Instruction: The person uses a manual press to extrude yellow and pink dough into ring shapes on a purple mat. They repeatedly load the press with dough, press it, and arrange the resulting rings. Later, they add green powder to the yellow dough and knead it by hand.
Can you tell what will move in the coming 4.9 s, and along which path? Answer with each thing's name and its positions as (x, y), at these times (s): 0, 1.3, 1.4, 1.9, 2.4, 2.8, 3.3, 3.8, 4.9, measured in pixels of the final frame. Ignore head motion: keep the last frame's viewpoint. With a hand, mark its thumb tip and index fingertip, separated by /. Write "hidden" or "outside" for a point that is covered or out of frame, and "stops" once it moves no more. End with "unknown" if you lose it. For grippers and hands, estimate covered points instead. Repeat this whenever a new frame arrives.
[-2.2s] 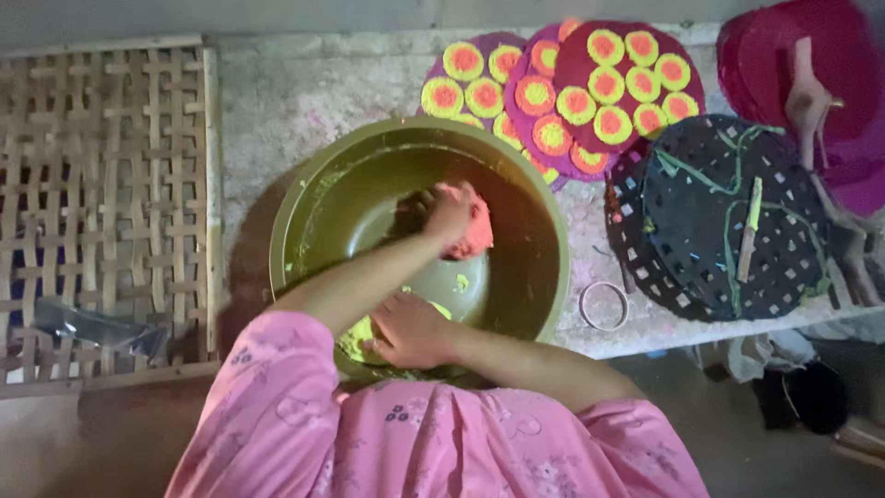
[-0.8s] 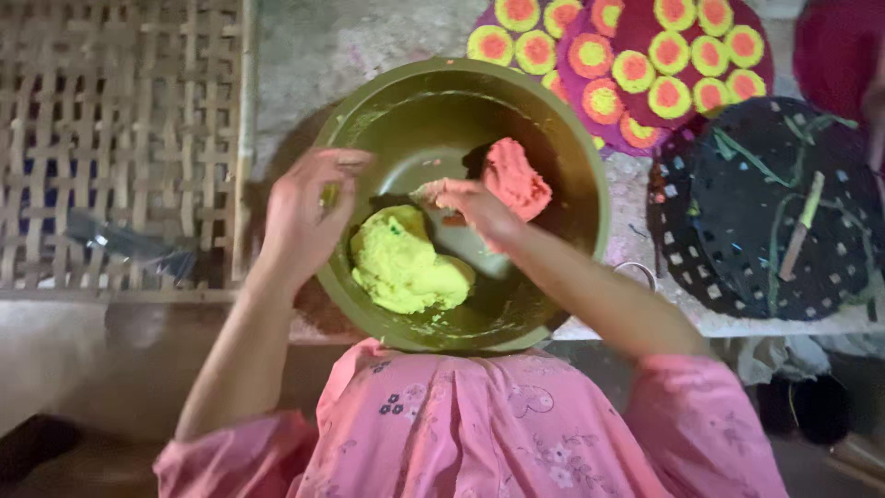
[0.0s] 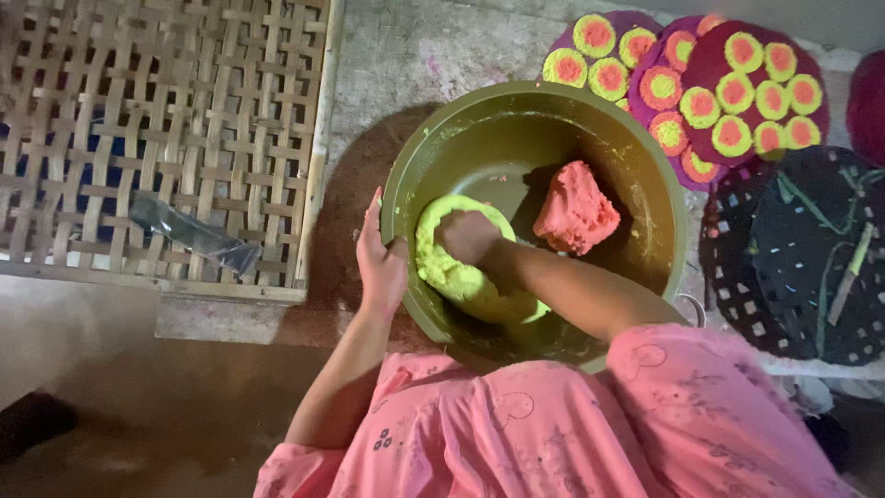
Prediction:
yellow-green dough lump: (467, 259) (495, 287) (484, 281) (482, 263) (462, 249) (468, 244) (455, 244) (457, 241) (477, 272)
right hand: (443, 241)/(442, 236) (506, 335)/(504, 304) (492, 312)/(491, 298) (538, 293)/(532, 270) (461, 288)/(458, 252) (479, 297)/(459, 263) (478, 174)/(455, 175) (432, 246)/(436, 228) (500, 312)/(506, 299)

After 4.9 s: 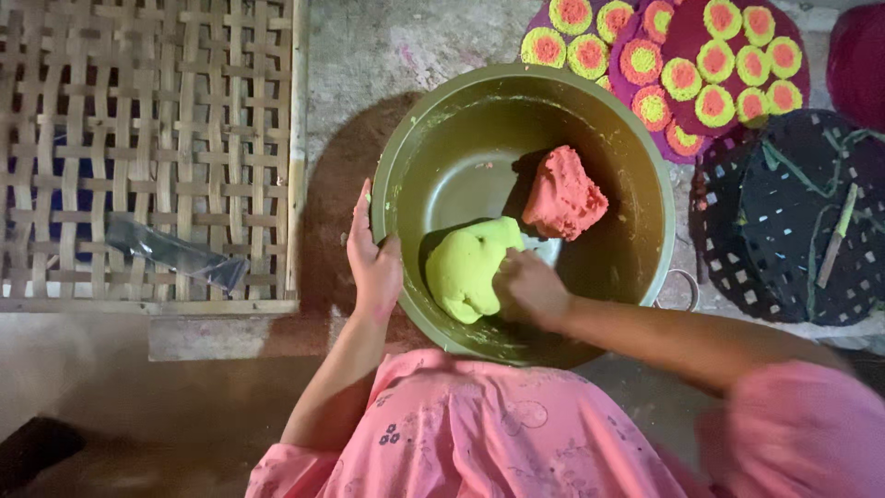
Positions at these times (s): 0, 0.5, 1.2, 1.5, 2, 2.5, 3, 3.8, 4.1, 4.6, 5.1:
yellow-green dough lump: (470, 267) (461, 243) (466, 246) (479, 275) (464, 240) (470, 240) (446, 232) (446, 225) (465, 267) (454, 236) (460, 253)
right hand: (496, 303)/(501, 290) (505, 284)/(474, 265) (458, 168)/(453, 178) (466, 310)/(455, 284) (446, 240)/(442, 239) (530, 239)/(513, 250) (448, 277)/(439, 260) (464, 117)/(427, 148) (491, 309)/(474, 292) (453, 281)/(439, 254) (412, 215)/(417, 208)

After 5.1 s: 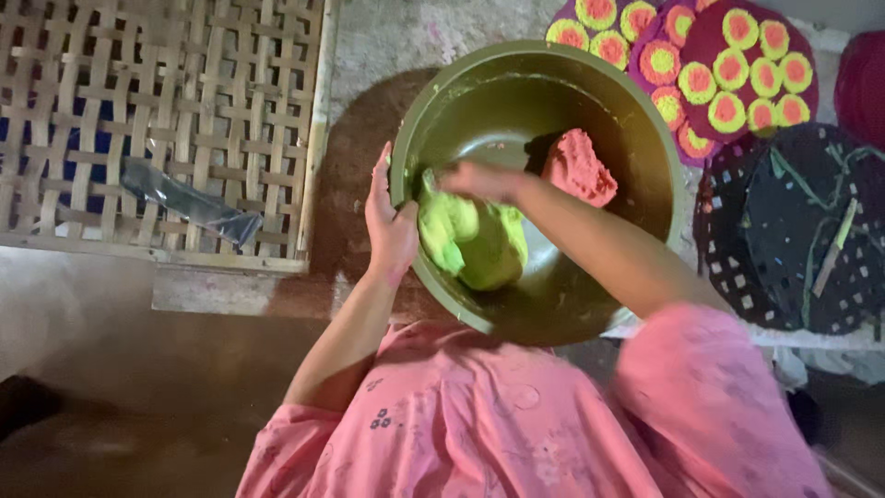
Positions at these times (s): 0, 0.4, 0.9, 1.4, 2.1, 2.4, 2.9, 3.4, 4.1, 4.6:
yellow-green dough lump: (470, 232) (475, 230) (475, 222) (459, 208) (461, 210) (460, 220) (465, 219) (470, 223) (472, 227) (475, 227)
right hand: (428, 189)/(431, 186) (476, 256)/(474, 248) (531, 247)/(527, 227) (454, 280)/(451, 236) (502, 145)/(503, 128) (432, 173)/(435, 160) (462, 253)/(454, 235) (469, 140)/(464, 121) (458, 225)/(460, 221) (539, 231)/(518, 237)

